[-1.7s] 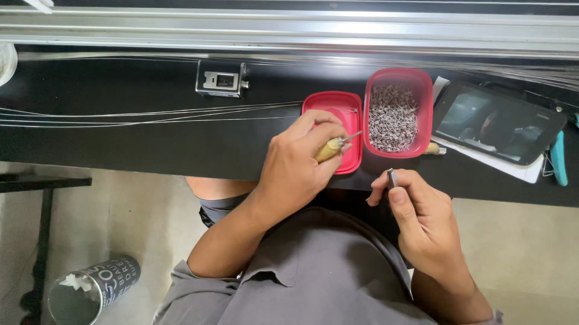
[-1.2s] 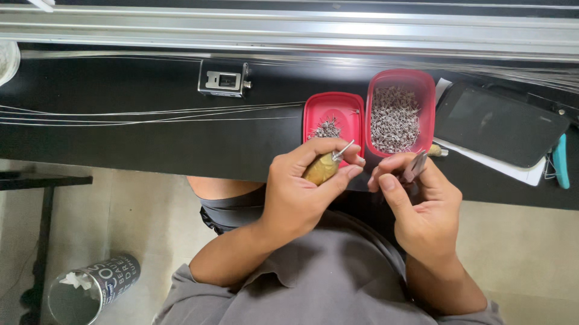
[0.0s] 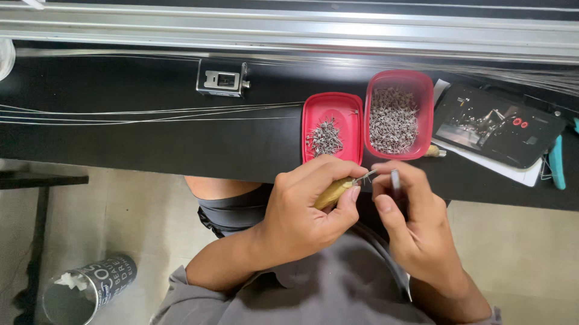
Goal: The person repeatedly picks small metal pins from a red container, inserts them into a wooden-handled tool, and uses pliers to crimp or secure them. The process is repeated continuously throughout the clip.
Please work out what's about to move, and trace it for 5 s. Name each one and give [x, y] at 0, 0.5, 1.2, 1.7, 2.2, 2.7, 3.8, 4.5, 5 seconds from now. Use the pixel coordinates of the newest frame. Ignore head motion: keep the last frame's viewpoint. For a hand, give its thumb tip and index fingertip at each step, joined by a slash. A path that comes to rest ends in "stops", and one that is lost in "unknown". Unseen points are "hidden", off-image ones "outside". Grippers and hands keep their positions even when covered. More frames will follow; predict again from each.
wooden-handled tool: [336, 191] [344, 193] [343, 193] [342, 192] [336, 192] [335, 187] [342, 112] [337, 179] [341, 201]
dark-handled pliers: [397, 187] [372, 189] [368, 191] [370, 188] [369, 188] [367, 188] [380, 198] [410, 205] [419, 191]
left hand: [353, 188]/[362, 174] [350, 187]/[360, 174] [352, 189]/[359, 174] [354, 190]/[361, 177] [349, 192]/[357, 181] [350, 186]/[357, 172] [325, 121]/[321, 121] [366, 189]/[367, 190] [364, 202]/[374, 189]
right hand: [380, 200]/[384, 164] [377, 196]/[365, 186] [374, 199]/[364, 189] [375, 195]/[364, 192] [375, 194]/[366, 197] [374, 195]/[360, 188] [380, 209]/[372, 204] [373, 187]/[380, 184] [386, 190]/[382, 189]

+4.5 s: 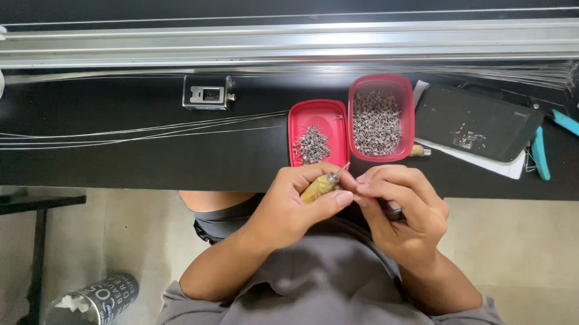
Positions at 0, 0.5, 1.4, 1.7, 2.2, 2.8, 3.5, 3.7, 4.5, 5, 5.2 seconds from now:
wooden-handled tool: [321, 186] [325, 207] [328, 203] [321, 201] [348, 186] [324, 199] [330, 200] [328, 199] [331, 178] [302, 121] [326, 120]
dark-handled pliers: [392, 207] [402, 192] [396, 183] [363, 194] [361, 194] [355, 193] [360, 193] [359, 194] [391, 184] [385, 190] [378, 193]
small metal pin: hidden [364, 191] [357, 191] [355, 185] [352, 185] [348, 184] [354, 187] [352, 187] [355, 174] hidden hidden
left hand: [349, 194]/[351, 195] [348, 207]/[356, 193] [346, 201]/[356, 189] [340, 194]/[349, 182] [341, 198]/[351, 183] [336, 192]/[342, 181] [345, 194]/[349, 184] [345, 196]/[350, 182] [346, 180]/[352, 172] [303, 127]/[310, 116] [323, 128]/[324, 120]
right hand: [356, 191]/[362, 188] [369, 193]/[366, 192] [367, 195]/[383, 158] [368, 202]/[356, 188] [367, 202]/[354, 198] [361, 203]/[352, 196] [366, 201]/[357, 201] [366, 200]/[357, 202] [399, 189]/[379, 194] [387, 197]/[372, 198] [376, 203]/[367, 201]

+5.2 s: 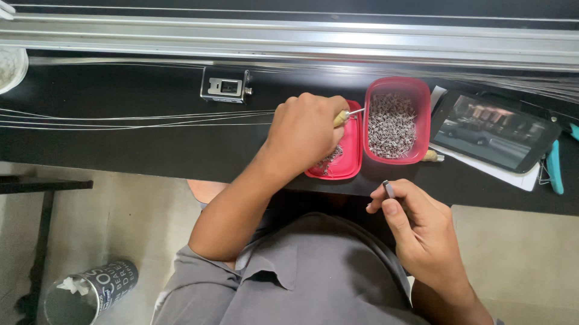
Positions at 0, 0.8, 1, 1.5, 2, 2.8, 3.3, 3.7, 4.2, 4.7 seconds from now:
wooden-handled tool: [341, 117] [343, 214] [334, 208] [337, 205] [333, 195] [359, 186] [333, 197] [335, 198] [336, 200] [335, 192]
dark-handled pliers: [390, 192] [409, 183] [416, 195] [404, 192] [378, 193] [371, 195] [363, 196] [365, 197] [369, 196] [400, 198]
small metal pin: hidden [373, 189] [376, 190] [364, 197] [363, 184] [359, 184] [356, 184] [359, 188] stops
left hand: [337, 125]/[339, 117] [363, 218]/[368, 199] [357, 211]/[363, 187] [357, 207]/[365, 193] [352, 193]/[362, 180] [349, 192]/[362, 185] [345, 193]/[351, 180] [351, 196]/[356, 186] stops
right hand: [388, 201]/[378, 200] [380, 189]/[378, 185] [387, 193]/[388, 189] [369, 199]/[377, 183] [371, 207]/[365, 183] [378, 204]/[363, 202] [369, 207]/[358, 195] [373, 204]/[361, 202] [375, 205]/[361, 203] [370, 212]/[384, 201]

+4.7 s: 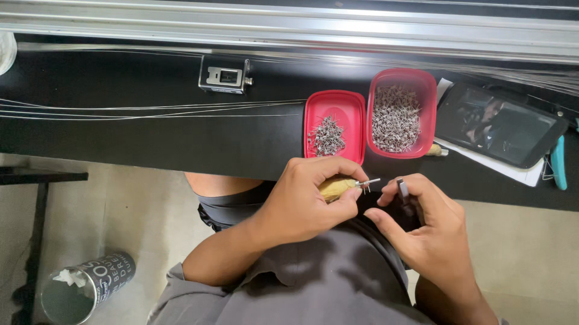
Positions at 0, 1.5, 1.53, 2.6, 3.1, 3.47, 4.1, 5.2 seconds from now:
wooden-handled tool: [338, 188] [320, 118] [321, 117] [303, 129] [305, 148] [311, 161] [328, 191] [349, 185]
dark-handled pliers: [404, 194] [391, 200] [392, 200] [384, 183] [380, 144] [405, 155] [410, 175] [366, 185]
small metal pin: hidden hidden hidden hidden [338, 141] [363, 152] [370, 176] [357, 174]
left hand: [352, 189]/[363, 179] [322, 123]/[316, 119] [322, 124]/[315, 118] [322, 124]/[320, 122] [328, 142]/[330, 141] [337, 159]/[341, 140] [352, 189]/[364, 178] [342, 184]/[354, 175]
right hand: [373, 208]/[388, 197] [366, 208]/[378, 206] [367, 208]/[379, 206] [353, 191]/[364, 192] [351, 144]/[349, 140] [371, 150]/[371, 150] [377, 174]/[375, 174] [372, 194]/[359, 186]

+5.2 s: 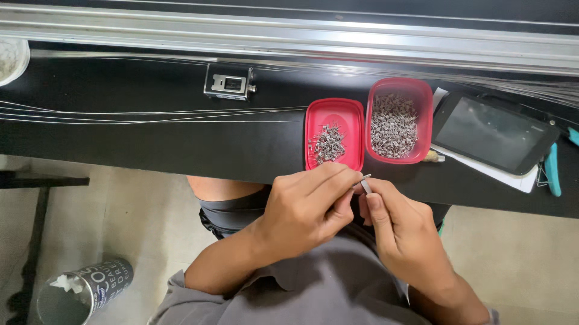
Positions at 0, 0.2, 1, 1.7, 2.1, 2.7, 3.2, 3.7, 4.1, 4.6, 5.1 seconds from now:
wooden-handled tool: [351, 187] [332, 188] [333, 191] [333, 191] [334, 181] [314, 127] [317, 134] [319, 143] [300, 136] [318, 166] [330, 201]
dark-handled pliers: [367, 189] [369, 191] [366, 189] [365, 187] [390, 183] [372, 191] [367, 193] [367, 193] [366, 193] [393, 165] [404, 180]
small metal pin: hidden hidden hidden hidden hidden hidden hidden hidden hidden [356, 169] [368, 182]
left hand: [345, 186]/[357, 177] [343, 185]/[351, 175] [347, 186]/[359, 179] [347, 191]/[354, 180] [347, 181]/[358, 170] [317, 133]/[318, 123] [320, 136]/[307, 139] [320, 150]/[312, 147] [322, 134]/[316, 135] [346, 159]/[348, 166] [356, 200]/[364, 181]
right hand: [373, 197]/[361, 190] [371, 201]/[356, 193] [370, 196]/[358, 194] [371, 196]/[359, 195] [394, 191]/[377, 199] [373, 199]/[362, 206] [367, 203]/[357, 205] [364, 204]/[356, 204] [362, 205]/[355, 203] [363, 172]/[362, 159] [377, 180]/[377, 178]

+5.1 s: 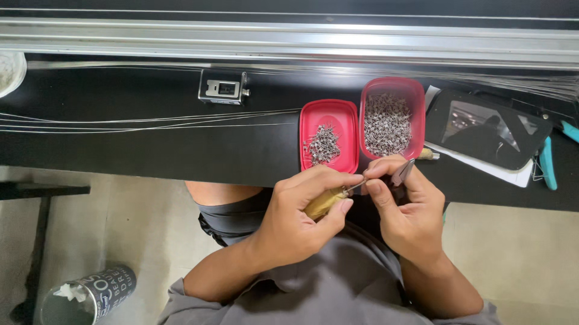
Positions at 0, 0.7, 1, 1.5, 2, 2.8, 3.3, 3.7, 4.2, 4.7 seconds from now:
dark-handled pliers: [401, 177] [402, 178] [375, 187] [357, 187] [363, 191] [357, 191] [363, 199] [367, 200] [390, 202] [394, 198]
small metal pin: [365, 181] [361, 187] [362, 179] [353, 180] [352, 181] [352, 184] [357, 190] [358, 192] [358, 197] [364, 203]
left hand: [352, 198]/[360, 180] [351, 194]/[362, 186] [347, 191]/[355, 181] [346, 190]/[349, 177] [340, 192]/[345, 178] [345, 193]/[349, 181] [344, 200]/[351, 184] [346, 203]/[353, 188] [341, 202]/[351, 188] [344, 210]/[360, 202]
right hand: [373, 178]/[373, 176] [365, 192]/[375, 170] [371, 201]/[365, 180] [365, 198]/[357, 181] [368, 201]/[354, 193] [362, 202]/[353, 197] [368, 209]/[355, 207] [373, 209]/[360, 209] [396, 209]/[372, 211] [396, 206]/[379, 203]

